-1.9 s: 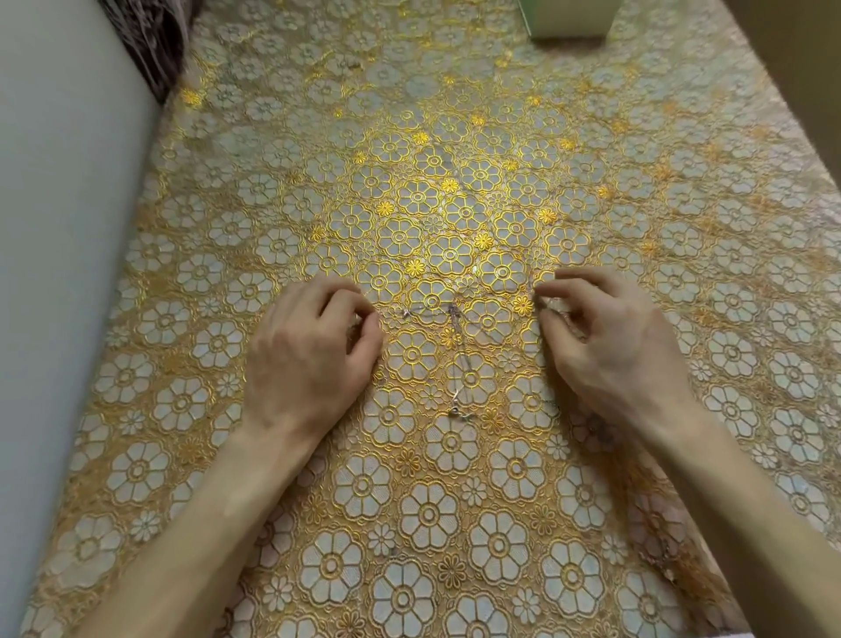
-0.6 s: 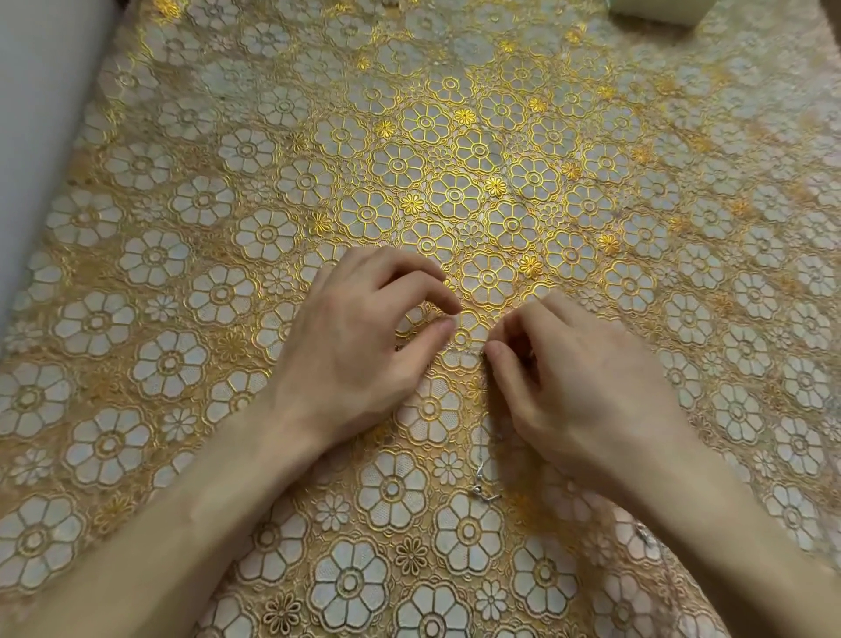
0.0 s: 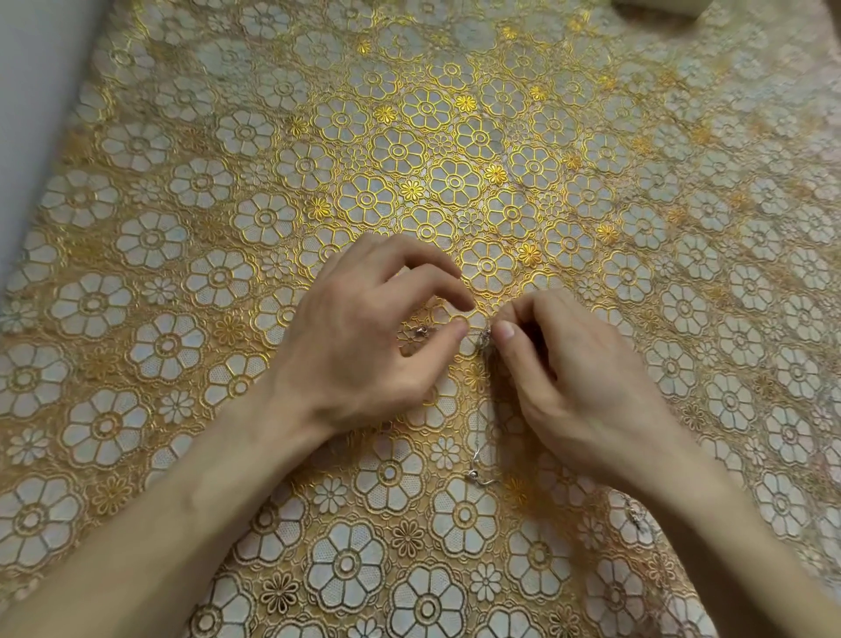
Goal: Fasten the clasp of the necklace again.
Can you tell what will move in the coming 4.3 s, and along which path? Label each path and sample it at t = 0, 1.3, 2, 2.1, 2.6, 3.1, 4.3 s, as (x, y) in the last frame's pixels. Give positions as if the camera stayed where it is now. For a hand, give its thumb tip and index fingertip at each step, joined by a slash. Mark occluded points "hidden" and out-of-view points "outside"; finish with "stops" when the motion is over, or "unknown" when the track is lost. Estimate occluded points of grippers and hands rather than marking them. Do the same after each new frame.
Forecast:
thin silver necklace with clasp: (484, 345) (477, 341) (480, 346) (481, 348) (481, 342) (479, 336) (478, 325)
left hand: (463, 322)/(463, 301) (475, 324)/(467, 321) (477, 326)/(470, 323) (477, 330)/(470, 326) (468, 324)/(459, 319) (454, 316)/(448, 314) (449, 288)/(439, 284)
right hand: (500, 323)/(499, 336) (491, 328)/(492, 325) (488, 330)/(488, 327) (490, 331)/(489, 329) (496, 326)/(493, 330) (510, 318)/(512, 321) (489, 318)/(487, 314)

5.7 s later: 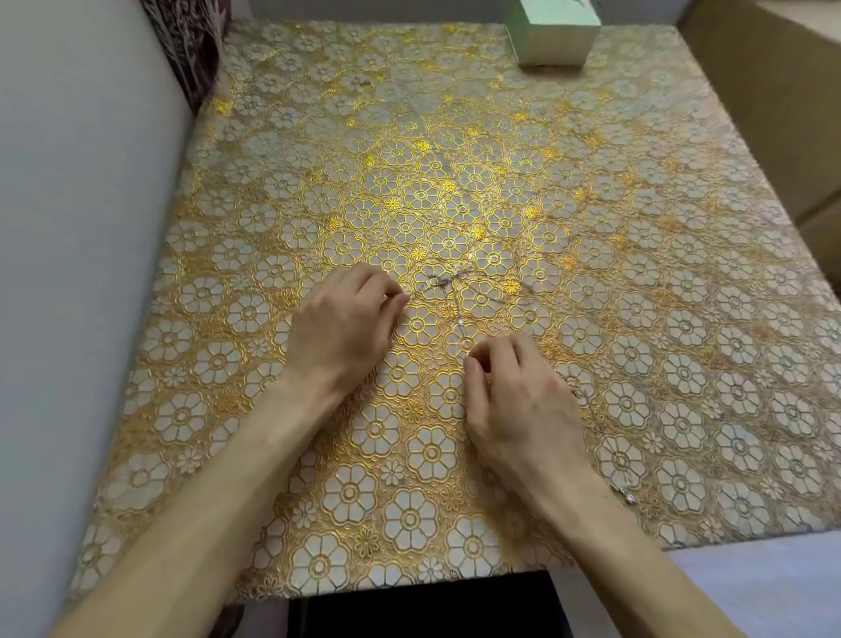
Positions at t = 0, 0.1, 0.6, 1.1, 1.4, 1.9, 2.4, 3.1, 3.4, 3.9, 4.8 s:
thin silver necklace with clasp: (449, 283) (444, 307) (413, 497) (413, 497) (409, 471) (397, 459) (387, 460) (375, 464) (385, 459) (399, 456) (397, 449)
left hand: (402, 297)/(389, 297) (388, 317)/(379, 317) (345, 503)/(337, 493) (386, 480)/(384, 445) (411, 466)/(411, 446) (383, 447)/(375, 435) (381, 444)/(375, 437) (383, 446)/(378, 442) (382, 425)/(379, 414) (406, 432)/(404, 427) (405, 434)/(403, 429)
right hand: (469, 360)/(477, 361) (478, 379)/(486, 380) (511, 550)/(521, 547) (462, 456)/(454, 423) (436, 415)/(435, 405) (437, 384)/(439, 372) (414, 446)/(416, 439) (405, 428)/(422, 423) (414, 429)/(425, 422) (421, 427)/(425, 422) (420, 434)/(421, 425)

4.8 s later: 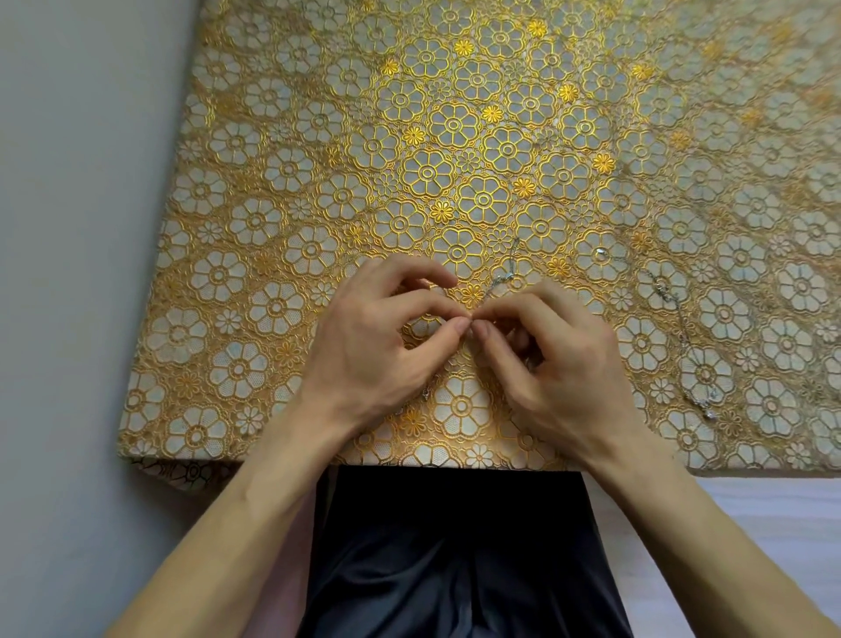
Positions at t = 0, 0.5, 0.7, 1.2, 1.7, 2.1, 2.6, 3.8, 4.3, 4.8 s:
thin silver necklace with clasp: (472, 318) (471, 325) (473, 321) (471, 329) (475, 330) (470, 336) (466, 337) (476, 337) (483, 344) (488, 353)
left hand: (464, 318)/(461, 314) (459, 319)/(457, 312) (465, 324)/(462, 316) (462, 329)/(455, 324) (463, 327)/(459, 323) (466, 328)/(460, 322) (461, 326)/(460, 322) (473, 333)/(468, 334) (481, 342)/(470, 342) (471, 338)/(462, 335)
right hand: (481, 320)/(481, 312) (490, 316)/(491, 311) (489, 320)/(487, 312) (483, 325)/(488, 321) (487, 330)/(486, 322) (473, 334)/(481, 332) (473, 333)/(483, 331) (485, 337)/(484, 335) (488, 348)/(494, 349) (504, 353)/(503, 355)

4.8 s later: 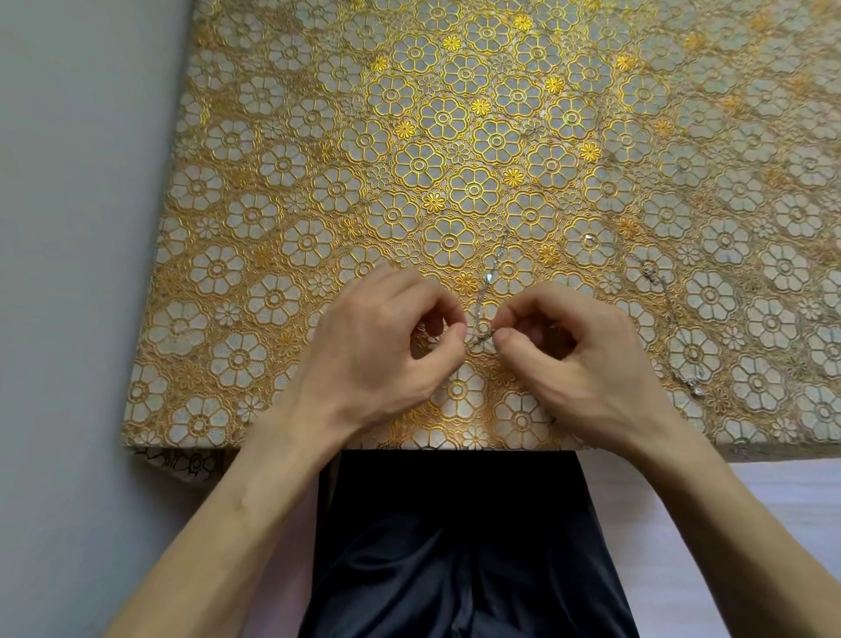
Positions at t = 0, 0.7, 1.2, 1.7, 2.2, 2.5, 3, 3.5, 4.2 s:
thin silver necklace with clasp: (481, 337) (489, 334) (491, 336) (500, 342) (497, 336) (482, 350) (467, 335) (480, 337) (488, 341)
left hand: (464, 322)/(456, 320) (482, 331)/(473, 327) (459, 331)/(453, 330) (455, 328)/(448, 324) (455, 332)/(449, 332) (453, 333)/(450, 332) (459, 324)/(461, 320) (442, 313)/(442, 313) (441, 347)/(434, 343)
right hand: (496, 335)/(495, 338) (517, 323)/(516, 332) (541, 327)/(540, 332) (542, 347)/(544, 351) (544, 324)/(553, 319) (583, 340)/(568, 343) (472, 343)/(473, 338) (487, 341)/(490, 345) (504, 334)/(503, 341)

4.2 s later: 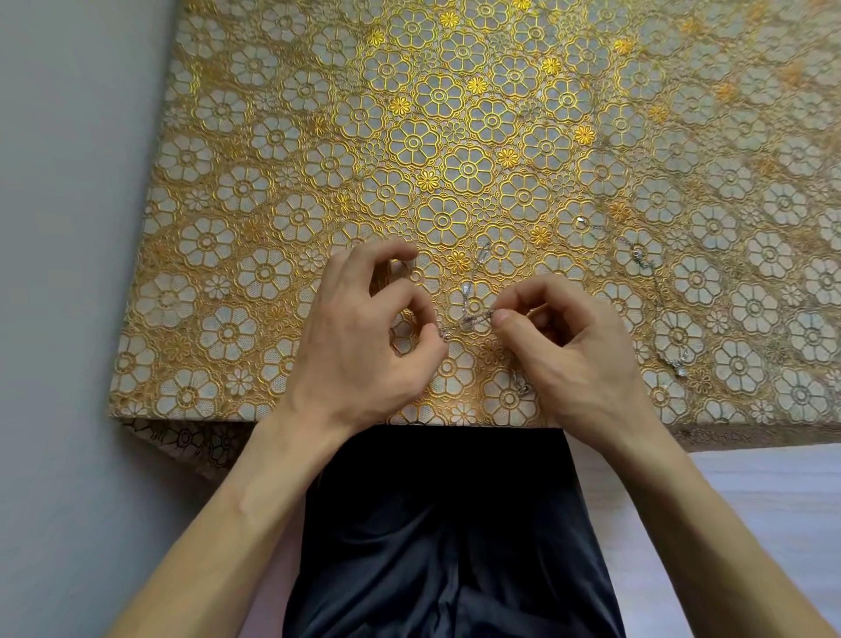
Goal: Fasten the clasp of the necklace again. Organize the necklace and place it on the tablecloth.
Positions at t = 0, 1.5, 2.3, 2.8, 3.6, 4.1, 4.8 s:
thin silver necklace with clasp: (478, 318) (518, 336) (560, 336) (565, 344) (558, 345) (572, 358) (591, 342)
thin silver chain: hidden hidden hidden hidden (402, 310) (325, 364) (301, 383)
left hand: (431, 324)/(425, 321) (417, 320)/(410, 315) (406, 303)/(398, 302) (401, 294)/(392, 297) (286, 271)/(275, 281) (213, 300)/(209, 303) (206, 306)/(198, 309)
right hand: (494, 311)/(493, 318) (612, 274)/(628, 282) (682, 272)/(683, 282) (667, 270)/(691, 288) (576, 283)/(577, 294) (588, 329)/(589, 349) (649, 253)/(645, 235)

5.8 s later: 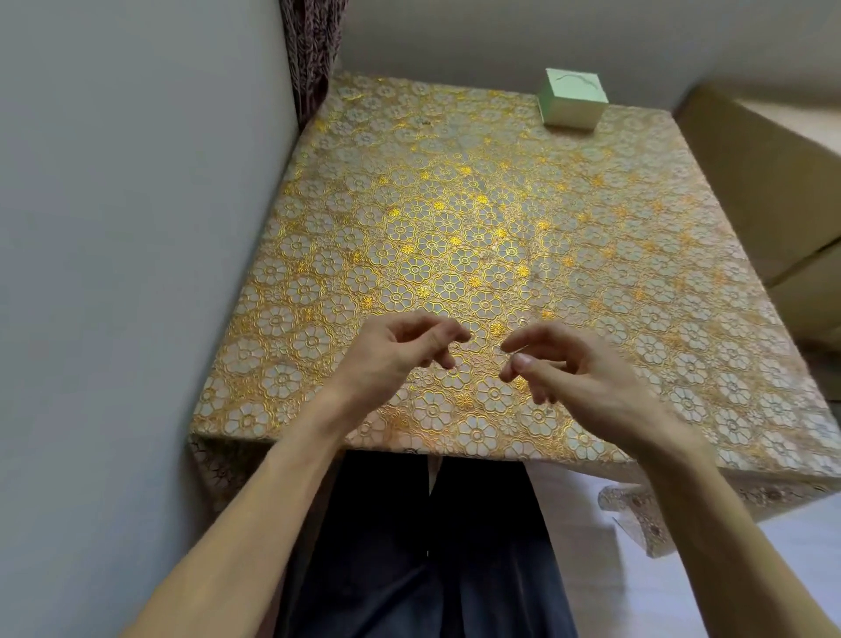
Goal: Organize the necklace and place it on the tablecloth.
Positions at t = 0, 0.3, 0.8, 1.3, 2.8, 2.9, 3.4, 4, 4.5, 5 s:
thin silver necklace with clasp: (489, 362) (464, 345) (464, 347) (467, 322) (496, 272) (494, 277) (500, 281) (505, 311) (471, 278) (503, 294)
left hand: (456, 327)/(466, 336) (401, 290)/(416, 297) (382, 296)/(397, 308) (402, 264)/(403, 282) (476, 261)/(472, 258) (474, 266)/(469, 268) (479, 274)/(477, 278) (492, 314)/(488, 323) (459, 275)/(466, 286) (500, 291)/(503, 298)
right hand: (515, 358)/(505, 349) (528, 370)/(516, 363) (544, 351)/(531, 354) (555, 347)/(539, 335) (521, 298)/(506, 303) (516, 312)/(501, 311) (537, 298)/(526, 292) (539, 297)/(533, 287) (511, 340)/(500, 334) (510, 299)/(504, 292)

